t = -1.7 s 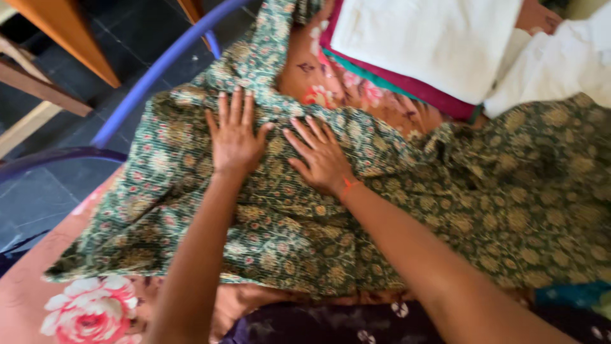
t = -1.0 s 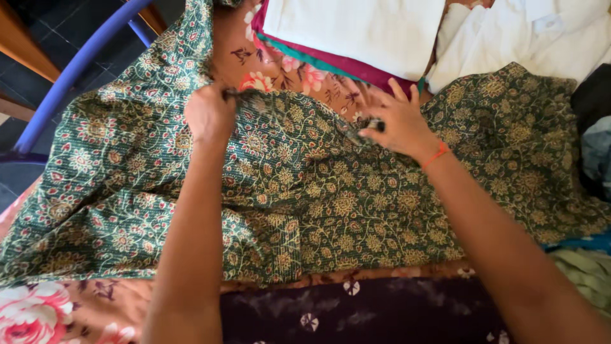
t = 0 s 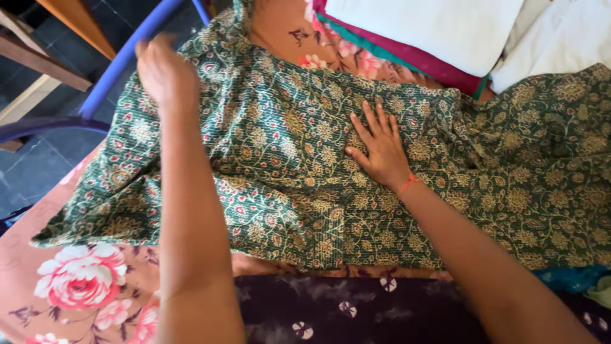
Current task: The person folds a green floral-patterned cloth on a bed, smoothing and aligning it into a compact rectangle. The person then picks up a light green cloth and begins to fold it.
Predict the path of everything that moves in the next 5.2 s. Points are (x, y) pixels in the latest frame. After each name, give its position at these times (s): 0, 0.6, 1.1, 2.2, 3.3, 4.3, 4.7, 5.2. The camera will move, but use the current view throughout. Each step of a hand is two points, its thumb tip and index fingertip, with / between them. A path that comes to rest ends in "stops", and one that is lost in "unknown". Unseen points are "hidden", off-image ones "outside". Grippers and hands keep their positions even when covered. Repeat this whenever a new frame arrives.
green floral-patterned garment: (368, 182) (366, 180) (383, 183) (400, 208) (378, 218) (353, 208) (360, 208) (367, 204)
left hand: (180, 56)/(177, 38) (157, 61)/(154, 48) (212, 34)/(202, 21) (174, 161)/(152, 151) outside (133, 106)/(120, 107) (116, 104)/(109, 105) (198, 147)/(161, 115)
right hand: (347, 149)/(351, 114) (349, 149)/(352, 115) (371, 102)/(376, 79) (386, 221)/(375, 205) (320, 198)/(317, 188) (211, 112)/(223, 117) (234, 128)/(244, 124) (249, 151)/(253, 118)

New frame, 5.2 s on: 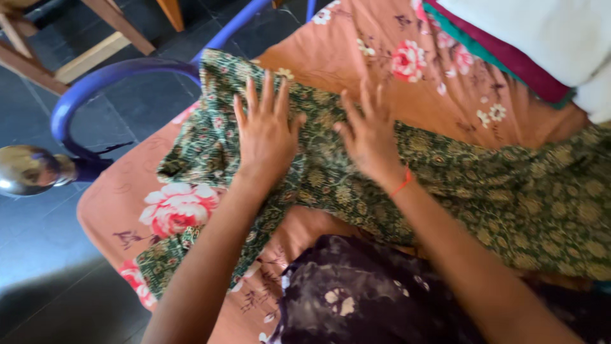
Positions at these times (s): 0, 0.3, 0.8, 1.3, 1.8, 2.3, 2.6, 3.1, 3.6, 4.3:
green floral-patterned garment: (434, 191) (434, 191) (434, 191) (458, 205) (485, 213) (489, 223) (509, 225) (513, 230) (495, 228) (518, 224)
left hand: (293, 114)/(269, 80) (311, 122)/(283, 90) (296, 125)/(270, 92) (560, 188)/(555, 176) (558, 164)/(556, 162) (572, 154)/(568, 144) (581, 184)/(587, 171) (541, 167)/(534, 165) (516, 185)/(519, 178) (534, 208)/(544, 196)
right hand: (337, 126)/(347, 95) (361, 146)/(377, 114) (550, 198)/(547, 191) (538, 211)/(537, 199) (541, 203)/(536, 193) (549, 202)/(545, 194) (549, 201)/(547, 195) (559, 183)/(552, 181) (561, 179)/(549, 177) (573, 177)/(559, 176)

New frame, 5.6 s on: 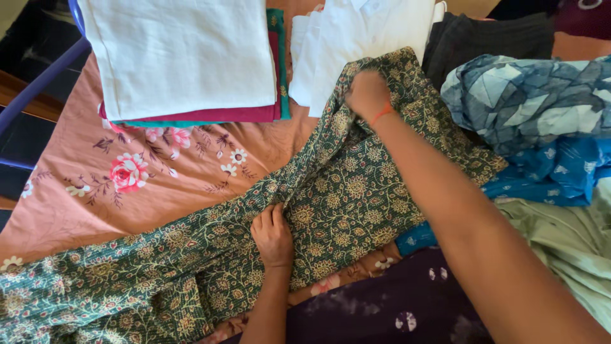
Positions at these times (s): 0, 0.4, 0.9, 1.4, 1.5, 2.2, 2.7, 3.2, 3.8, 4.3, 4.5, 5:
green floral-patterned garment: (269, 239) (268, 237) (268, 242) (268, 235) (267, 234) (279, 233) (274, 231) (275, 232) (272, 233) (277, 226) (283, 227) (281, 236)
left hand: (279, 214)/(277, 202) (279, 214)/(277, 200) (278, 215)/(278, 200) (278, 212)/(279, 199) (279, 210)/(279, 197) (357, 227)/(346, 198) (358, 227)/(347, 198) (356, 227)/(345, 198) (355, 227)/(344, 198) (357, 228)/(345, 198) (355, 211)/(327, 188) (302, 190)/(286, 194)
right hand: (355, 81)/(358, 76) (372, 72)/(378, 70) (414, 59)/(430, 31) (435, 143)/(453, 134) (433, 145)/(453, 135) (449, 116)/(451, 113) (450, 72)/(447, 72) (389, 73)/(404, 85) (364, 75)/(347, 72) (402, 79)/(399, 76) (420, 100)/(414, 99) (445, 123)/(439, 116)

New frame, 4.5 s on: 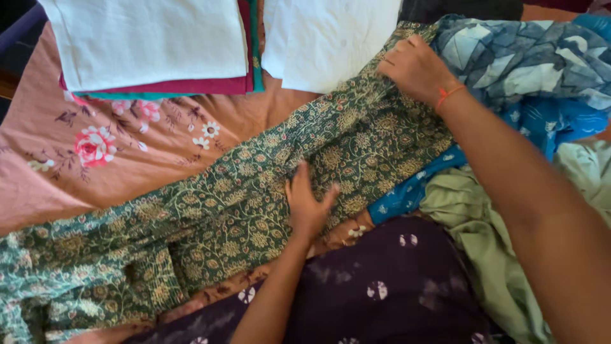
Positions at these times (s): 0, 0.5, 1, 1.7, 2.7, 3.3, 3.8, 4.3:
green floral-patterned garment: (258, 201) (258, 212) (259, 208) (261, 208) (246, 223) (259, 205) (267, 203) (275, 196)
left hand: (329, 183)/(302, 162) (277, 165)/(262, 170) (310, 210)/(291, 208) (348, 186)/(324, 156) (329, 194)/(314, 167) outside outside outside
right hand: (390, 69)/(384, 69) (415, 93)/(408, 85) (436, 144)/(428, 134) (425, 73)/(432, 62) (348, 171)/(346, 161) (203, 243)/(172, 230) (184, 241)/(153, 230) (172, 262)/(139, 257)

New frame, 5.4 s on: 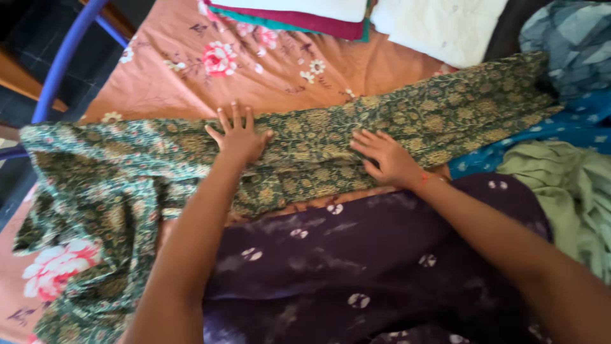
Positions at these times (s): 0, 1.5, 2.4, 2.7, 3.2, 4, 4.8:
green floral-patterned garment: (301, 155) (301, 155) (301, 155) (301, 155) (301, 155) (346, 136) (324, 147)
left hand: (273, 131)/(250, 105) (358, 144)/(347, 105) (389, 136)/(372, 107) (423, 130)/(408, 105) (433, 130)/(418, 106) (432, 128)/(419, 103) (332, 119)/(325, 110)
right hand: (367, 159)/(355, 140) (351, 128)/(354, 100) (438, 108)/(465, 79) (415, 113)/(425, 85) (447, 96)/(458, 71) (571, 38)/(569, 36) (393, 112)/(394, 102)

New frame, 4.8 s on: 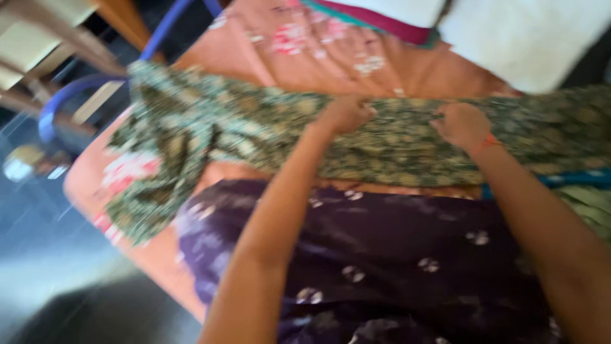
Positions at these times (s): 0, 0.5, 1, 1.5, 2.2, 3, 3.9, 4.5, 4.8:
green floral-patterned garment: (353, 139) (348, 133) (330, 146) (359, 136) (369, 124) (365, 128) (365, 128) (355, 129) (360, 130)
left hand: (368, 113)/(365, 104) (140, 197)/(115, 191) (118, 174)/(127, 181) (170, 82)/(172, 71) (188, 80)/(172, 87) (227, 89)/(217, 81) (148, 142)/(124, 156) (150, 113)/(126, 113) (153, 105)/(142, 99)
right hand: (431, 123)/(435, 114) (206, 182)/(203, 177) (153, 222)/(134, 169) (279, 112)/(277, 107) (313, 106)/(312, 100) (287, 103)/(293, 81) (182, 146)/(177, 95) (159, 136)/(167, 89) (170, 128)/(175, 98)

